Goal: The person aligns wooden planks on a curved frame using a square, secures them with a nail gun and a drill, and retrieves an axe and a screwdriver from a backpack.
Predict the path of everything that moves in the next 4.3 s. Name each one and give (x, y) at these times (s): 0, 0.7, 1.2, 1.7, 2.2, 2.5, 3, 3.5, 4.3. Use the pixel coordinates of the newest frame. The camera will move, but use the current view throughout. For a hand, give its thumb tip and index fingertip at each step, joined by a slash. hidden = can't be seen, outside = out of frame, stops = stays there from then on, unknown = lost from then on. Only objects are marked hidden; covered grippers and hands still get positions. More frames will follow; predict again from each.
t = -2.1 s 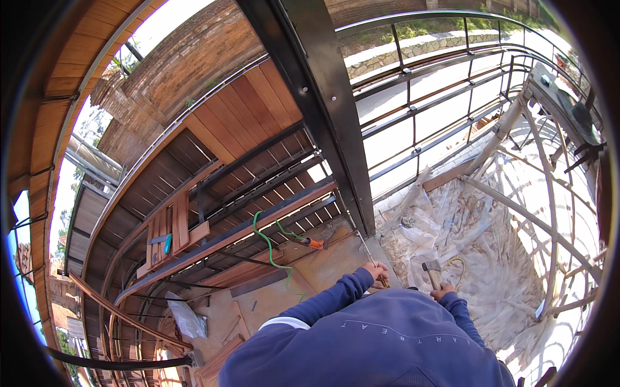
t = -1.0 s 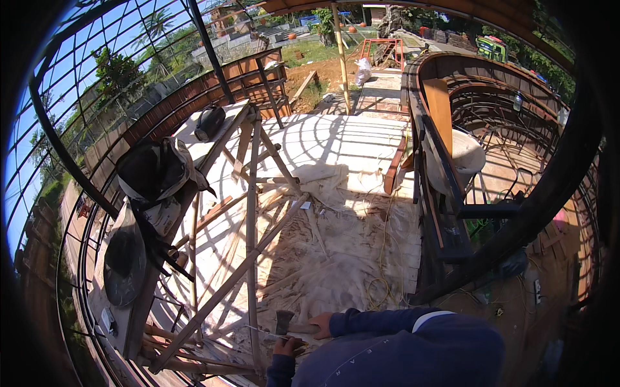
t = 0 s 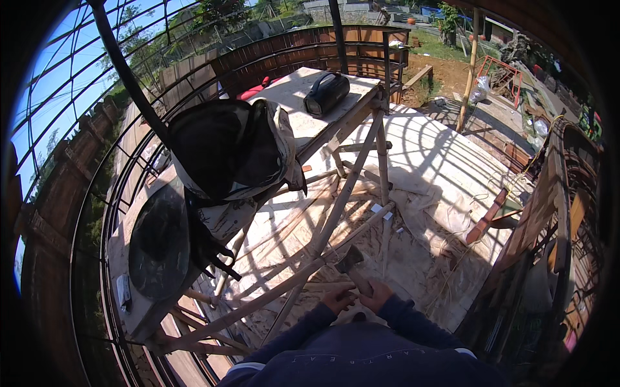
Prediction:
small axe with wooden handle: (355, 271) (304, 116) hidden hidden hidden hidden hidden hidden hidden
left hand: (351, 297)/(352, 288) (301, 306)/(301, 304) (296, 308)/(296, 307) (312, 300)/(312, 300) (366, 308)/(365, 309) (449, 316)/(452, 315) (561, 322)/(565, 324) (557, 350)/(551, 342) (557, 346)/(548, 343)
right hand: (358, 296)/(363, 285) (305, 129)/(310, 119) (301, 128)/(305, 128) (359, 343)/(364, 341) (365, 385)/outside outside outside outside outside

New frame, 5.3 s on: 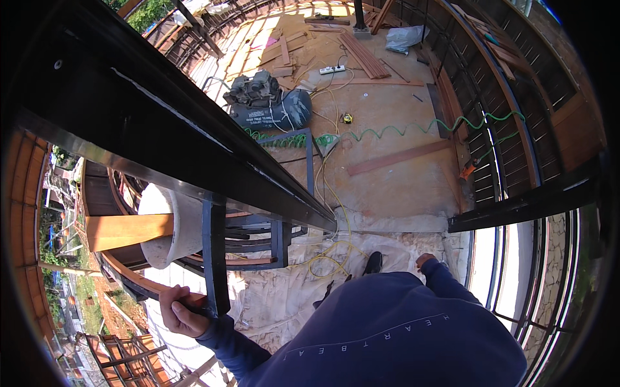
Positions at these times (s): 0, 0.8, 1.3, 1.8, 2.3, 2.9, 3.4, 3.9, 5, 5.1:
left hand: (172, 304)/(178, 289) (175, 302)/(183, 289) (188, 300)/(188, 290) (159, 309)/(157, 301) (156, 300)/(160, 295) (157, 300)/(162, 296) (157, 302)/(161, 297) (168, 309)/(162, 298) (152, 307)/(147, 294) (158, 305)/(152, 293)
right hand: (418, 271)/(420, 266) (419, 249)/(418, 254) (401, 240)/(403, 241) (366, 244)/(367, 243) (372, 259)/(374, 256) (366, 258)/(369, 256) (367, 245)/(370, 243) (107, 261)/(98, 240) (188, 231)/(192, 229) (188, 232)/(192, 229)

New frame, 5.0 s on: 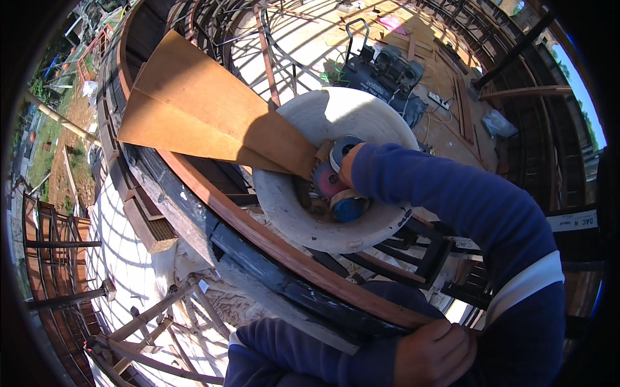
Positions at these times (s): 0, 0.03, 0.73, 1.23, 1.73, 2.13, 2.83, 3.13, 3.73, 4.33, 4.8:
spool of white wire: (343, 153) (342, 153) (340, 165) (330, 149) (319, 152) stops
small brown abrasive disc: hidden hidden hidden hidden hidden hidden hidden (351, 181) (355, 174) (365, 168) hidden
right hand: (339, 189)/(337, 186) (338, 189)/(336, 186) (345, 163)/(344, 157) (353, 170)/(344, 158) (353, 173)/(347, 164) (357, 180)/(360, 178) (351, 179)/(354, 175) (357, 179)/(358, 172) (360, 163)/(345, 155) (367, 163)/(354, 158) (356, 149)/(354, 154)

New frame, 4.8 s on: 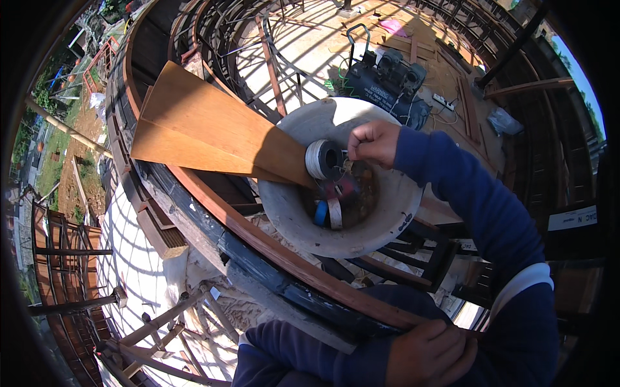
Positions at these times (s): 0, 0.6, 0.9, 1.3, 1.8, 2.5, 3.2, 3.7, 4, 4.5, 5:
right hand: (356, 156)/(354, 161) (355, 172)/(357, 169) (356, 169)/(356, 167) (348, 149)/(349, 145) (367, 204)/(365, 200) (358, 162)/(357, 157) (351, 165)/(352, 164) (379, 178)/(377, 174) (362, 171)/(361, 163) (361, 170)/(363, 167) (380, 180)/(384, 174)

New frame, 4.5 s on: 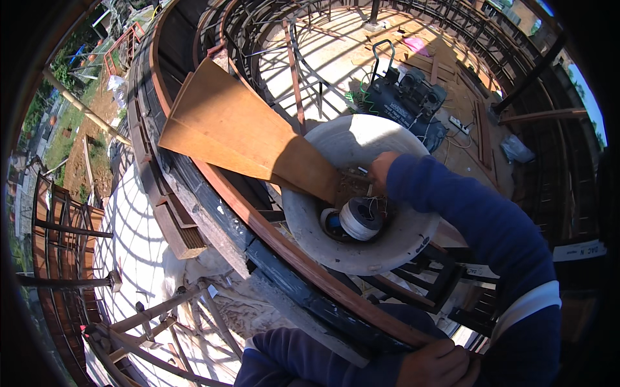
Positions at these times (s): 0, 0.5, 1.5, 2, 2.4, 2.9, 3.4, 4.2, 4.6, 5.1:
pair of orange wooden boards: (244, 133) (244, 133) (244, 133) (371, 65) (407, 158) (296, 171) stops
left hand: (468, 369)/(477, 364) (469, 365)/(478, 363) (471, 365)/(480, 361) (473, 364)/(478, 362) (466, 374)/(474, 368) (461, 367)/(472, 360) (463, 369)/(471, 362) (466, 356)/(475, 346) (464, 361)/(474, 352) (461, 370)/(474, 362)
right hand: (381, 188)/(383, 185) (399, 200)/(403, 195) (298, 155)/(295, 127) (386, 114)/(372, 83) (406, 191)/(390, 178) (328, 165)/(321, 167) (329, 173)/(326, 171) (340, 175)/(337, 173) (342, 173)/(338, 171) (362, 145)/(365, 148)

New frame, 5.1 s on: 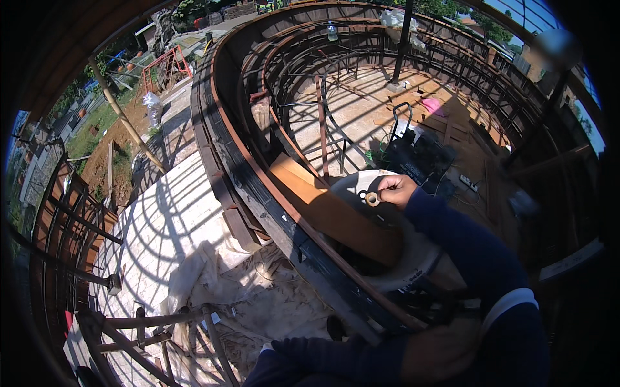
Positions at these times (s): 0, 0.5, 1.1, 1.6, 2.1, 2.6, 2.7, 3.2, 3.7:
small metal ring fitting: (372, 198) hidden hidden (476, 386) (503, 354) (544, 295) (545, 293) (554, 302) (559, 343)
left hand: (457, 363)/(468, 355) (449, 369)/(462, 354) outside (511, 363)/(514, 356) (516, 315)/(514, 309) (543, 294)/(541, 294) (546, 292)/(544, 293) (553, 301)/(552, 302) (555, 315)/(555, 314)
right hand: (379, 194)/(382, 197) (422, 216)/(414, 217) outside outside/(475, 383) (506, 352)/(504, 351) (546, 295)/(544, 295) (548, 295)/(546, 295) (556, 305)/(555, 305) (560, 343)/(558, 344)

